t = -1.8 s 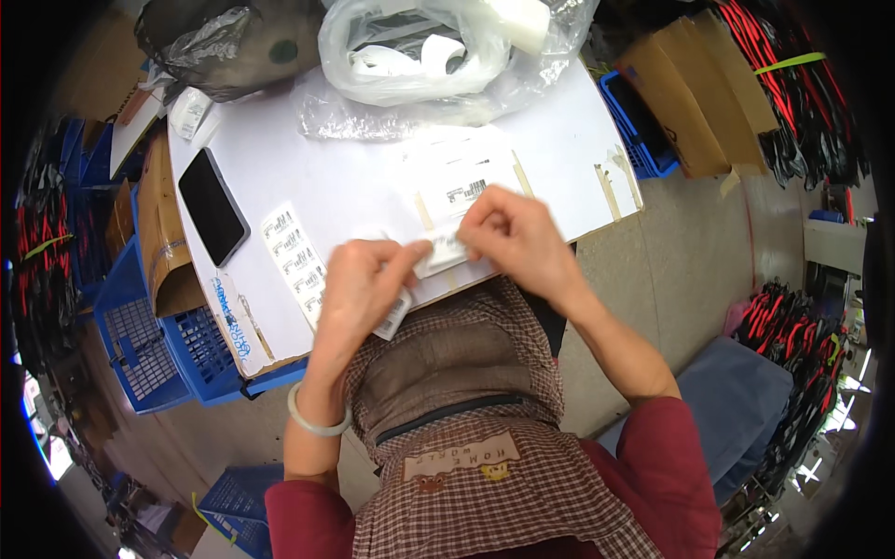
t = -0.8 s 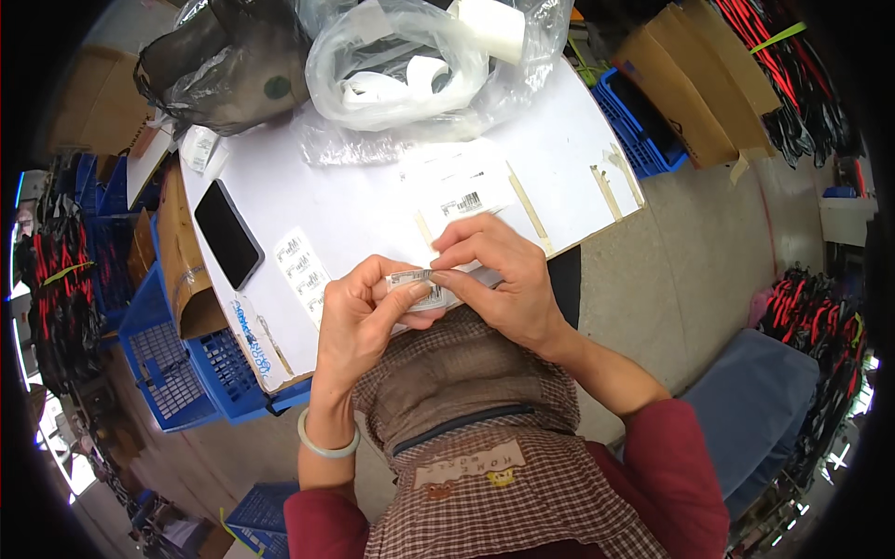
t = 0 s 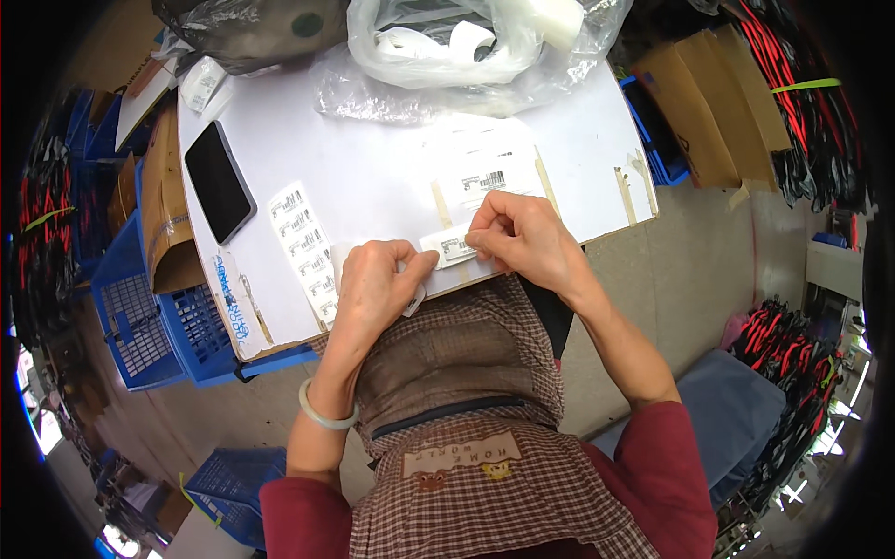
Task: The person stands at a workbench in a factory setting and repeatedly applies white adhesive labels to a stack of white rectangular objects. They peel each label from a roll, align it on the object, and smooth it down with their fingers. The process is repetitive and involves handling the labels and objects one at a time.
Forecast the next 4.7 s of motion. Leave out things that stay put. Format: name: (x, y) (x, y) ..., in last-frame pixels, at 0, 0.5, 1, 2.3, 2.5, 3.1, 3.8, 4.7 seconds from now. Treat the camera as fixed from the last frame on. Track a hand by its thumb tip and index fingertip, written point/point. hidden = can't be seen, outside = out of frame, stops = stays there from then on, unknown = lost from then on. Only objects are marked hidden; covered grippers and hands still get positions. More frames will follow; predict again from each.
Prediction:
barcode label backing strip: (411, 298) (380, 260) (385, 158) (380, 280) (379, 278) (449, 155) outside (525, 2)
white rectangular tag: (457, 245) (459, 245) (478, 183) (487, 182) (487, 182) hidden hidden hidden
white rectangular tag: hidden hidden (460, 243) (460, 243) (460, 243) (495, 181) hidden (495, 179)
barcode sticker: (459, 247) (460, 245) (480, 183) (488, 182) (488, 182) hidden hidden hidden
barcode sticker: hidden hidden hidden (462, 248) (462, 246) (493, 181) hidden hidden
left hand: (428, 257)/(418, 277) (446, 243)/(422, 267) (454, 190)/(424, 204) (438, 258)/(426, 281) (439, 258)/(426, 283) (443, 197)/(415, 228) (505, 246)/(516, 188) (347, 246)/(305, 244)
right hand: (475, 237)/(483, 239) (473, 232)/(480, 232) (495, 179)/(524, 172) (477, 239)/(486, 243) (477, 237)/(485, 242) (500, 183)/(513, 185) (599, 14)/outside (549, 11)/(561, 5)

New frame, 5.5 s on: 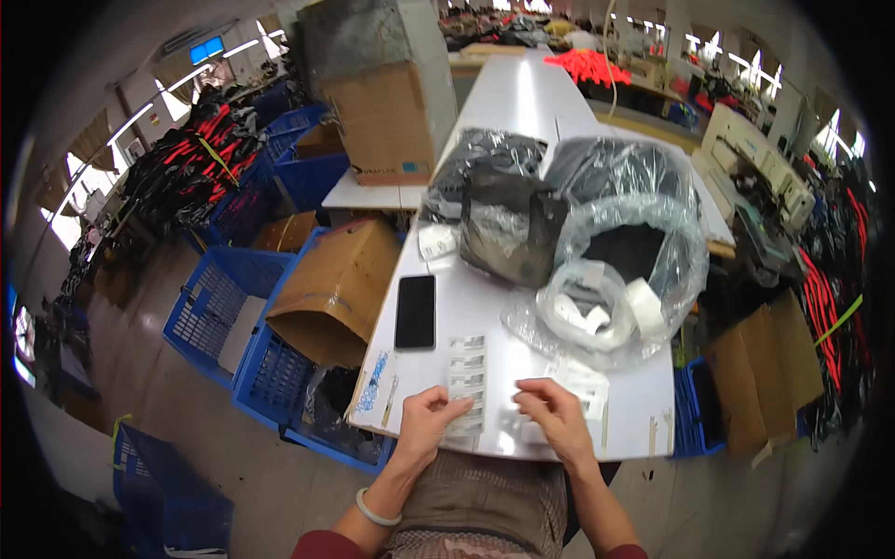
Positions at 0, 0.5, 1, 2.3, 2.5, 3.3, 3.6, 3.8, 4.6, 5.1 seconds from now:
barcode label backing strip: (466, 387) (495, 456) (519, 469) (492, 460) (493, 460) (530, 415) (508, 426) (519, 430) (501, 468) (511, 479)
white rectangular tag: (542, 435) (542, 435) (542, 435) (542, 435) (540, 436) (558, 407) (574, 405) stops
white rectangular tag: hidden hidden hidden hidden hidden (553, 490) (553, 490) (548, 495) (542, 431) (547, 430)
barcode sticker: hidden (503, 429) (519, 466) (541, 437) (541, 438) (563, 413) (572, 403) stops
barcode sticker: hidden hidden hidden hidden hidden hidden hidden hidden (491, 453) (508, 471)
left hand: (463, 404)/(458, 406) (499, 443)/(506, 440) (511, 473)/(505, 472) (523, 439)/(506, 450) (523, 439)/(506, 450) (547, 407)/(526, 408) (545, 410)/(524, 416) (536, 409)/(520, 428) (496, 438)/(507, 440) (508, 477)/(510, 465)
right hand: (527, 392)/(524, 390) (529, 438)/(527, 435) (523, 452)/(518, 466) (552, 438)/(556, 441) (551, 437)/(556, 440) (568, 406)/(585, 404) (576, 461)/(585, 453) (554, 501)/(556, 494) (546, 454)/(553, 435) (524, 478)/(533, 469)

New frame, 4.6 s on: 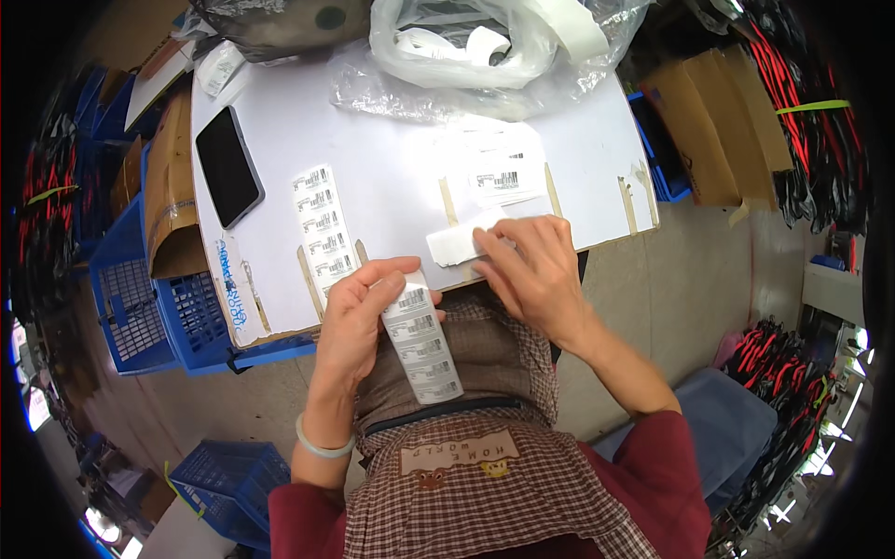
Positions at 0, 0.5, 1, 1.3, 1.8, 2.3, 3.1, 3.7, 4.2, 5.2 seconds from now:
barcode label backing strip: (421, 340) (441, 358) (420, 288) (428, 277) (419, 271) (410, 265) (411, 313) (413, 319) (407, 323) (424, 251)
white rectangular tag: (466, 240) (473, 237) (460, 245) (460, 248) (463, 243) (462, 247) (464, 246) (461, 246) (460, 246) (500, 178)
barcode sticker: (407, 299) (439, 321) (412, 218) (410, 215) (434, 200) (448, 200) (455, 201) (460, 250) (462, 248) hidden
left hand: (402, 277)/(422, 266) (444, 330)/(441, 306) (446, 289)/(424, 276) (452, 275)/(426, 259) (445, 273)/(428, 259) (449, 277)/(429, 263) (435, 254)/(421, 264) (434, 251)/(424, 264) (438, 250)/(424, 269) (436, 213)/(444, 181)
right hand: (486, 270)/(485, 242) (467, 325)/(474, 310) (491, 253)/(442, 217) (469, 265)/(432, 219) (503, 255)/(462, 206) (511, 255)/(471, 209) (512, 253)/(476, 210) (480, 243)/(491, 241) (479, 240)/(487, 239) (446, 223)/(450, 202)

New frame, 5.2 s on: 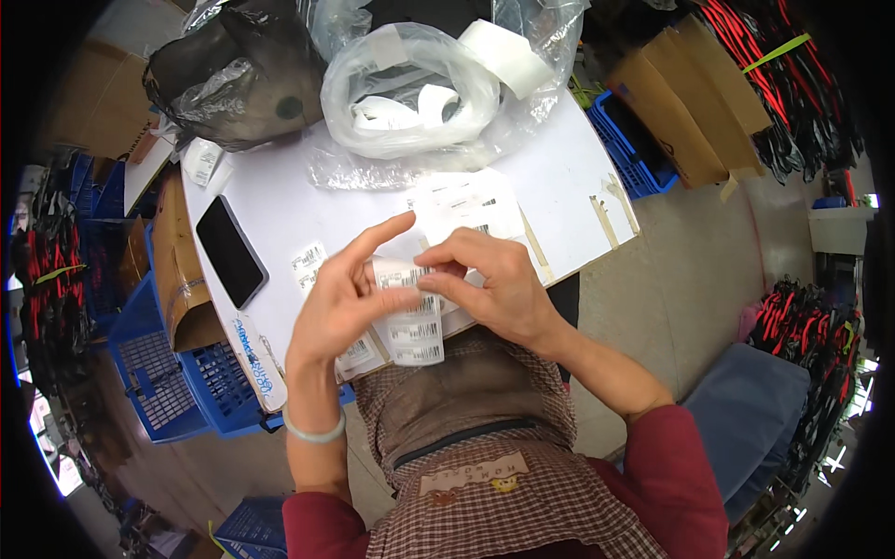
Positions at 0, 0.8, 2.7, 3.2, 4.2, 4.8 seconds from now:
barcode label backing strip: (411, 314) (410, 360) (401, 355) (404, 349) (396, 290) (422, 336)
white rectangular tag: hidden (449, 296) (482, 233) (482, 233) hidden hidden
white rectangular tag: hidden hidden (451, 296) (451, 296) (478, 236) (445, 225)
barcode sticker: (403, 277) (450, 300) (478, 234) (478, 234) hidden hidden
barcode sticker: hidden hidden (456, 299) (450, 299) (475, 236) (432, 230)
left hand: (414, 280)/(418, 246) (422, 316)/(422, 330) (415, 328)/(413, 334) (423, 307)/(423, 332) (434, 240)/(414, 264) (417, 327)/(417, 288)
right hand: (425, 286)/(426, 266) (465, 290)/(472, 292) (474, 289)/(481, 291) (464, 289)/(473, 292) (488, 227)/(515, 221) (430, 326)/(435, 307)

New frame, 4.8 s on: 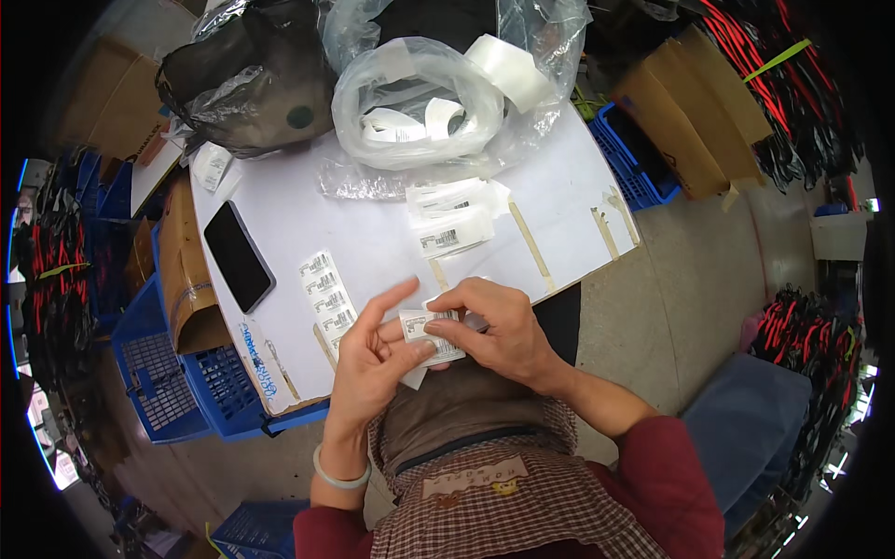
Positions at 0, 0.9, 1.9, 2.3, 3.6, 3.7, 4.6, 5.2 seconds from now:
barcode label backing strip: (427, 342) (421, 352) (363, 237) (393, 312) (378, 308) (377, 308) (402, 219) (499, 72)
white rectangular tag: (458, 303) (453, 306) (449, 233) (458, 236) (458, 236) (458, 236) hidden hidden
white rectangular tag: hidden hidden (453, 303) (453, 303) (453, 303) (453, 303) (467, 244) (459, 239)
barcode sticker: (424, 324) (451, 309) (443, 233) (448, 239) (448, 239) (448, 239) hidden hidden
barcode sticker: hidden hidden hidden (406, 315) (452, 309) (452, 309) (453, 269) (455, 241)
left hand: (422, 333)/(423, 295) (434, 315)/(425, 334) (434, 246)/(410, 266) (400, 306)/(408, 284) (434, 314)/(425, 338) (433, 315)/(424, 338) (452, 254)/(431, 262) (378, 324)/(365, 295)
right hand: (435, 333)/(440, 314) (465, 300)/(477, 299) (450, 228)/(479, 221) (431, 319)/(428, 297) (468, 298)/(477, 297) (467, 298)/(477, 297) (470, 231)/(489, 251) (496, 88)/(538, 58)

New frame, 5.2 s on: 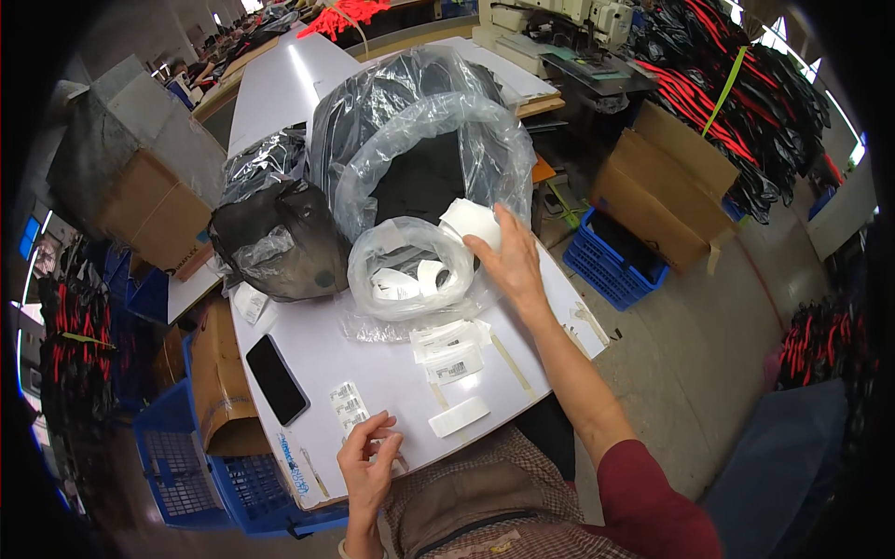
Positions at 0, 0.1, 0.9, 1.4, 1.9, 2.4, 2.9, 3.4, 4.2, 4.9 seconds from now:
barcode label backing strip: (354, 416) (354, 416) (354, 416) (354, 416) (354, 416) (350, 434) (357, 469) (425, 468) (429, 464) (416, 465)
barcode sticker: hidden hidden hidden hidden hidden hidden hidden (421, 454) (438, 453) (461, 421)
left hand: (395, 437)/(384, 414) (392, 437)/(382, 416) (383, 432)/(380, 419) (392, 434)/(393, 423) (368, 422)/(363, 415) (372, 454)/(354, 440) (338, 454)/(355, 454) (424, 460)/(423, 459) (441, 454)/(435, 439) (432, 450)/(436, 448)
right hand: (471, 240)/(500, 205) (464, 239)/(492, 207) (471, 211)/(502, 192) (459, 215)/(480, 191) (427, 328)/(427, 313) (388, 448)/(373, 433) (387, 488)/(381, 482) (418, 448)/(428, 443) (432, 442)/(439, 449) (474, 417)/(477, 412)

